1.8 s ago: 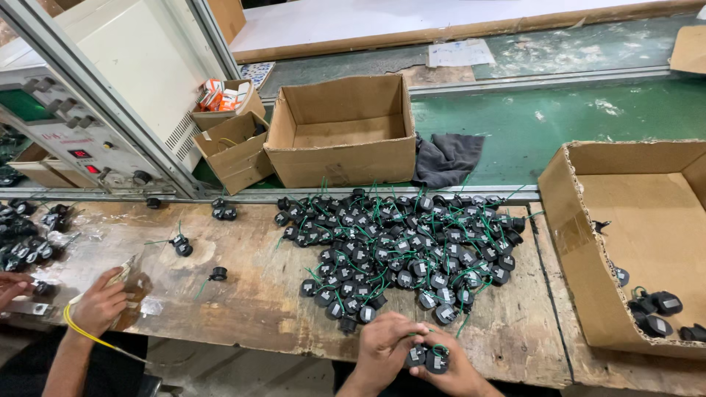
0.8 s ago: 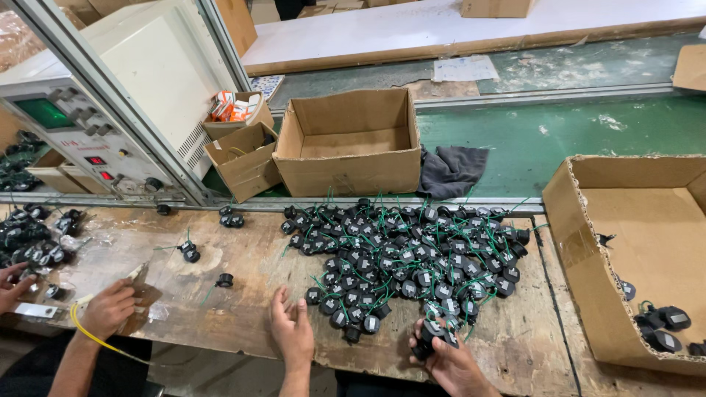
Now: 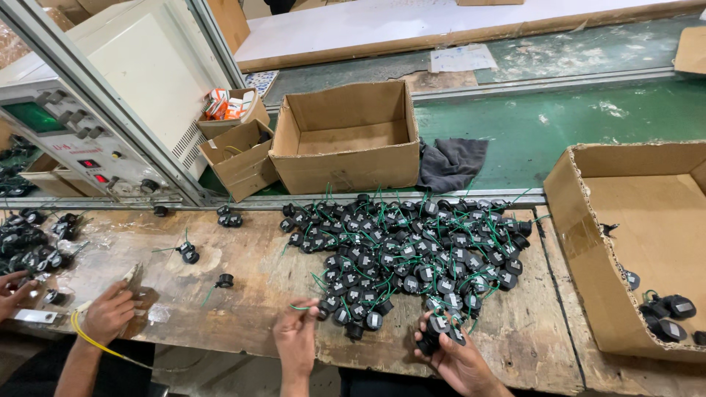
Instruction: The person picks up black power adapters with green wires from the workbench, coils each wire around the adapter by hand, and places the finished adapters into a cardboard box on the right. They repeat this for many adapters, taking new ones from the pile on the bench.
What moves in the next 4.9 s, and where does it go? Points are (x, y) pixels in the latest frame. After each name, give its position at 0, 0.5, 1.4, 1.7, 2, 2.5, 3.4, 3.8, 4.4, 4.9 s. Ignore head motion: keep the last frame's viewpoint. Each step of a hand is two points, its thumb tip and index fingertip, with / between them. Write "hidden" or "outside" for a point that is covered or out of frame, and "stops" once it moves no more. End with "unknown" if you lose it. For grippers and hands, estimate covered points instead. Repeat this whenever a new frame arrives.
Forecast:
black adapter with green wire: (320, 311) (424, 341) (428, 339) (428, 336) (429, 335) (433, 337) (422, 329) (412, 336) stops
black adapter with green wire: (331, 303) (331, 303) (331, 303) (332, 310) (324, 310) (423, 349) (423, 352) (421, 359) (417, 359) (414, 354)
black adapter with green wire: (342, 315) (342, 315) (342, 315) (342, 315) (342, 315) (342, 315) (343, 318) (331, 321) (301, 318) (323, 323)
black adapter with green wire: (354, 330) (354, 330) (354, 330) (354, 330) (354, 330) (354, 330) (348, 327) (345, 325) (322, 302) (322, 302)
left hand: (318, 308)/(317, 302) (424, 326)/(424, 314) (328, 305)/(328, 301) (339, 307)/(331, 298) (324, 299)/(314, 293) (428, 336)/(421, 324) (363, 325)/(356, 321) (350, 334)/(332, 315) (310, 314)/(298, 312) (312, 316)/(324, 305)
right hand: (445, 337)/(428, 315) (434, 346)/(428, 317) (434, 352)/(431, 319) (442, 342)/(434, 314) (443, 341)/(435, 314) (435, 348)/(433, 313) (433, 342)/(431, 314) (431, 344)/(421, 315) (431, 344)/(419, 316) (439, 344)/(423, 308)

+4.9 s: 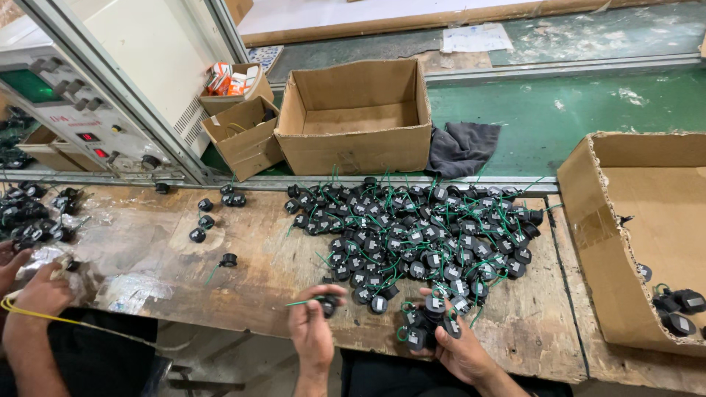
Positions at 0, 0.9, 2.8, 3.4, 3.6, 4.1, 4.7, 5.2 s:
bunch of black adapters with green wires: (442, 316) (431, 338) hidden hidden hidden hidden hidden hidden
black adapter with green wire: (327, 305) (411, 336) hidden hidden hidden hidden hidden hidden
black adapter with green wire: (328, 282) (328, 282) (342, 288) (415, 338) (431, 331) (422, 347) (431, 339) hidden
black adapter with green wire: (362, 294) (362, 294) (362, 294) (362, 294) (362, 294) (362, 294) (357, 301) (423, 343)
left hand: (316, 298)/(328, 288) (411, 330)/(402, 330) (340, 292)/(336, 289) (409, 319)/(406, 313) (424, 320)/(430, 314) (410, 338)/(395, 331) (361, 302)/(357, 293) (408, 323)/(408, 312)
right hand: (442, 329)/(426, 294) (404, 354)/(414, 299) unknown

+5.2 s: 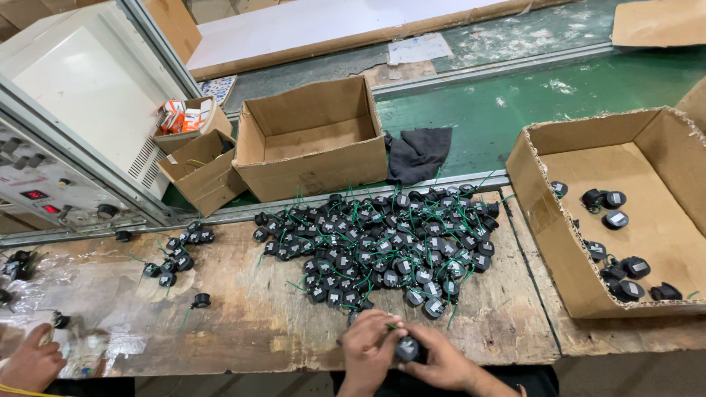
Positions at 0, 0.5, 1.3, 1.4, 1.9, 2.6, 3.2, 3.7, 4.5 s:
black adapter with green wire: (407, 348) (408, 346) (421, 345) (423, 340) (422, 338) (425, 345) hidden hidden hidden
black adapter with green wire: (354, 318) (354, 318) (349, 329) (343, 335) (295, 334) (409, 347) (407, 353) (433, 349) (433, 347)
black adapter with green wire: (334, 297) (334, 297) (334, 297) (334, 297) (334, 297) (334, 297) (334, 297) (326, 310) (327, 318)
left hand: (394, 330)/(392, 319) (400, 348)/(392, 342) (357, 326)/(345, 317) (352, 329)/(343, 319) (300, 327)/(292, 315) (404, 332)/(406, 323) (382, 344)/(373, 339) (336, 312)/(318, 294) (320, 315)/(310, 309)
right hand: (404, 363)/(398, 329) (397, 361)/(401, 342) (407, 351)/(401, 346) (410, 346)/(404, 341) (410, 343)/(405, 338) (407, 363)/(402, 329) (407, 374)/(406, 346) (410, 368)/(418, 350) (407, 362)/(407, 340)

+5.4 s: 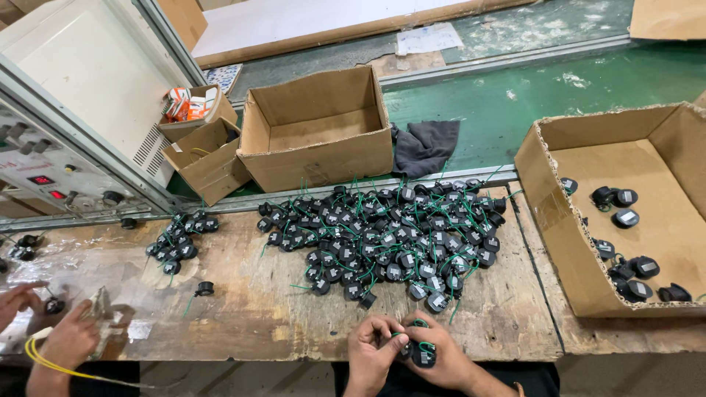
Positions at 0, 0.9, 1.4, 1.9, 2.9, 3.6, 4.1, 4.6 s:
black adapter with green wire: (425, 354) (503, 355) (668, 179) hidden hidden hidden hidden hidden
black adapter with green wire: (404, 350) (475, 343) (641, 168) hidden hidden hidden hidden hidden
black adapter with green wire: (353, 291) (353, 291) (356, 288) (355, 297) (411, 337) (415, 342) (422, 337) (423, 332)
black adapter with green wire: (366, 299) (366, 299) (366, 299) (366, 299) (366, 299) (366, 299) (368, 298) (342, 308)
left hand: (407, 337)/(391, 336) (356, 305)/(347, 280) (365, 307)/(363, 280) (366, 308)/(360, 303) (404, 315)/(399, 307) (417, 330)/(401, 330) (374, 312)/(365, 290) (360, 308)/(348, 302)
right hand: (402, 357)/(400, 336) (469, 366)/(458, 332) (618, 190)/(617, 170) (620, 165)/(628, 149) (410, 354)/(404, 321) (408, 350)/(407, 330) (408, 346)/(409, 326) (411, 344)/(405, 312)

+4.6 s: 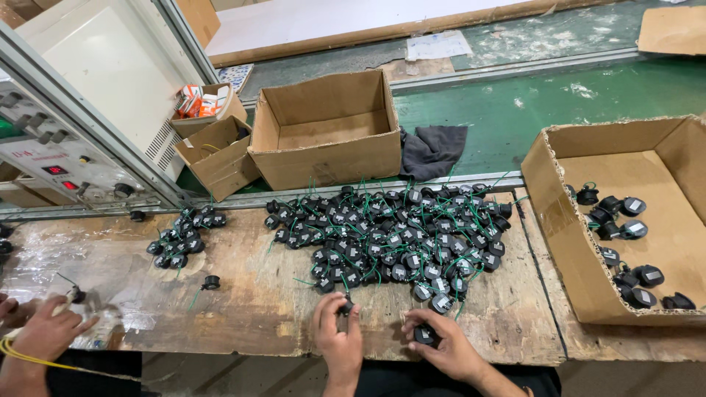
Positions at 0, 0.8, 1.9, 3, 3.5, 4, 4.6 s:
black adapter with green wire: (345, 307) (423, 340) (419, 346) (430, 327) hidden hidden hidden
black adapter with green wire: (324, 285) (324, 285) (324, 285) (330, 312) (422, 341) (418, 349) (439, 338)
left hand: (363, 308)/(351, 302) (414, 339)/(418, 333) (413, 332)/(398, 327) (325, 307)/(316, 289) (417, 323)/(411, 311) (418, 340)/(402, 336) (369, 293)/(354, 264)
right hand: (412, 346)/(407, 314) (416, 356)/(414, 331) (414, 355)/(409, 336) (418, 331)/(410, 325) (412, 358)/(410, 320) (405, 356)/(411, 340) (418, 353)/(426, 337)

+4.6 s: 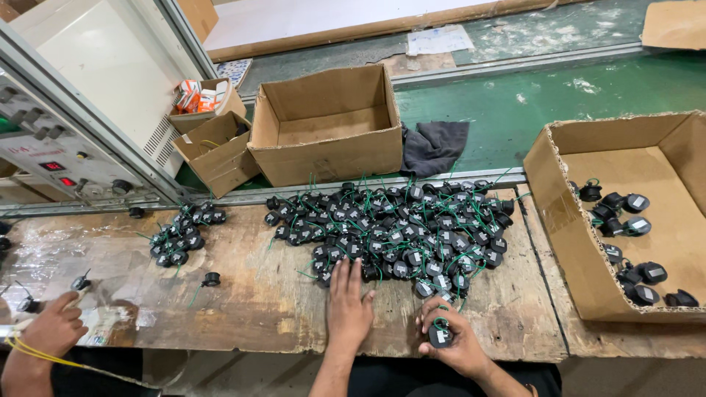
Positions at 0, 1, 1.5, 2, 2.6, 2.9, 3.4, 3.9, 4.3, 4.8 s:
black adapter with green wire: (440, 335) (446, 332) (444, 333) (439, 342) (435, 345) (441, 336) (453, 319) (450, 322) stops
black adapter with green wire: (342, 271) (353, 300) (353, 297) (422, 332) (418, 338) (420, 329) (440, 307) (443, 309) (443, 306) (435, 312)
black adapter with green wire: hidden hidden hidden hidden hidden hidden (359, 277) (359, 301) (342, 312) (420, 334)
left hand: (370, 289)/(355, 261) (352, 292)/(354, 284) (348, 293)/(347, 287) (413, 319)/(419, 314) (411, 327)/(403, 323) (394, 318)/(391, 309) (365, 278)/(356, 262) (377, 300)/(372, 290) (351, 307)/(351, 298) (422, 313)/(418, 304)
right hand: (419, 349)/(428, 333) (419, 338)/(418, 322) (417, 340)/(415, 321) (417, 351)/(416, 316) (413, 347)/(411, 322) (418, 345)/(417, 320) (440, 326)/(426, 301) (432, 329)/(421, 304) (435, 327)/(423, 303) (434, 334)/(422, 305)

